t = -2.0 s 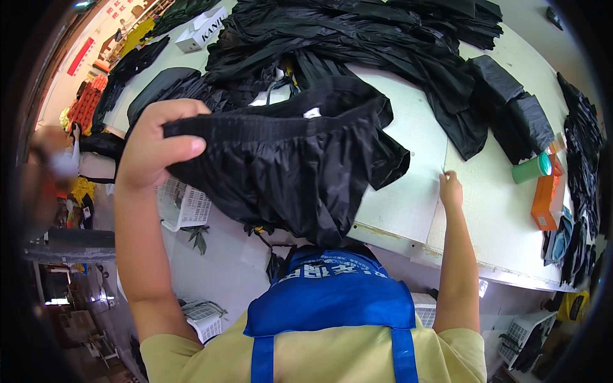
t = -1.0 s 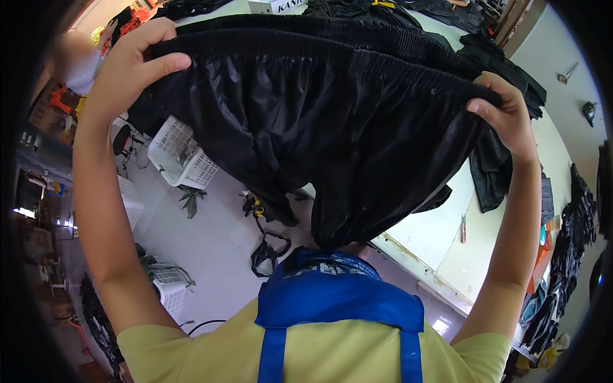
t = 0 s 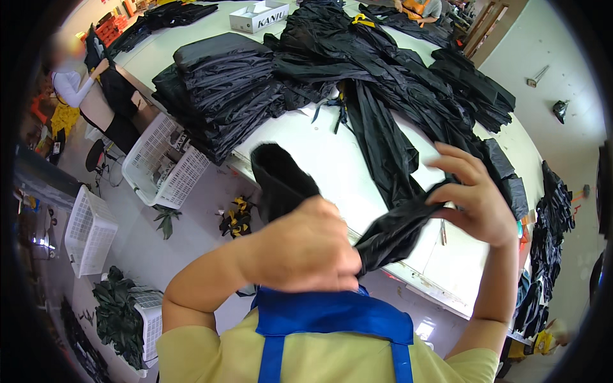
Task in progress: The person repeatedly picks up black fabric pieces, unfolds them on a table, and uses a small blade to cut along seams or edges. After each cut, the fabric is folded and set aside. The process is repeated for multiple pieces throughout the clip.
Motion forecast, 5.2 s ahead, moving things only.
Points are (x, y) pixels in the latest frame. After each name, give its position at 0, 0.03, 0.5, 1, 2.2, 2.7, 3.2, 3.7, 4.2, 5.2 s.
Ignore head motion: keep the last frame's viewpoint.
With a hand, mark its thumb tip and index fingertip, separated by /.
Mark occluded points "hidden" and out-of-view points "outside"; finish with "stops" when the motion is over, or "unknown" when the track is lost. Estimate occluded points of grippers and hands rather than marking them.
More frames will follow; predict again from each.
black waterproof trousers: (369, 244) (371, 239) (316, 201) (402, 238) (414, 252) (423, 248) (476, 192) (411, 246) (401, 243) (367, 188)
small thread snips: (443, 233) (443, 233) (443, 233) hidden hidden hidden hidden hidden (459, 218) hidden
left hand: (352, 285)/(345, 270) (356, 293)/(350, 280) (234, 151)/(262, 129) (312, 272)/(314, 274) (297, 242)/(287, 224) (264, 229)/(263, 216) (224, 14)/outside (358, 252)/(368, 247) (354, 259)/(370, 249) (304, 153)/(298, 151)
right hand: (440, 217)/(440, 203) (428, 216)/(424, 203) (391, 184)/(384, 155) (560, 154)/(560, 121) unknown

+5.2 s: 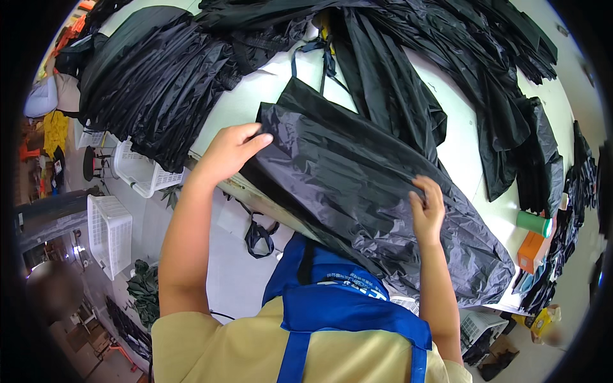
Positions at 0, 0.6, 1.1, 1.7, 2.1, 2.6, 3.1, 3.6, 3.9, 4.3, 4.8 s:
black waterproof trousers: (369, 191) (379, 201) (378, 197) (384, 185) (375, 190) (375, 189) (371, 177) (368, 183) (369, 182) (360, 188) (385, 196)
small thread snips: hidden hidden hidden (321, 196) (340, 220) (354, 217) (341, 189) (313, 241) (316, 244) hidden hidden
left hand: (268, 150)/(262, 144) (241, 161)/(240, 164) (243, 163)/(238, 162) (288, 200)/(285, 190) (289, 214)/(269, 186) (298, 219)/(284, 178) (243, 167)/(243, 158) (274, 207)/(272, 207) (275, 209)/(267, 217) (230, 171)/(233, 167) (301, 168)/(294, 143)
right hand: (413, 194)/(416, 183) (476, 227)/(479, 222) (478, 215)/(481, 212) (313, 200)/(322, 194) (326, 221)/(328, 210) (341, 218)/(338, 210) (326, 201)/(317, 177) (315, 223)/(310, 215) (316, 228)/(311, 218) (403, 196)/(399, 193) (322, 146)/(335, 136)

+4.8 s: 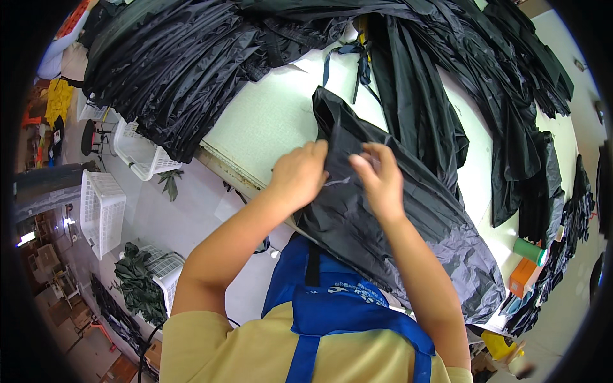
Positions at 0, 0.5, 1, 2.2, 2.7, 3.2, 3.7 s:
black waterproof trousers: (407, 215) (404, 197) (395, 210) (418, 214) stops
small thread snips: hidden hidden (426, 154) (392, 241) (388, 242) (393, 238) (390, 248)
left hand: (325, 176)/(321, 150) (327, 128)/(323, 119) (345, 154)/(342, 154) (366, 251)/(372, 248) (366, 254)/(373, 251) (344, 252)/(346, 251) (357, 256)/(369, 258)
right hand: (353, 158)/(365, 148) (339, 149)/(340, 144) (393, 159)/(409, 142) (396, 253)/(403, 237) (395, 254)/(399, 241) (396, 245)/(404, 234) (389, 249)/(390, 239)

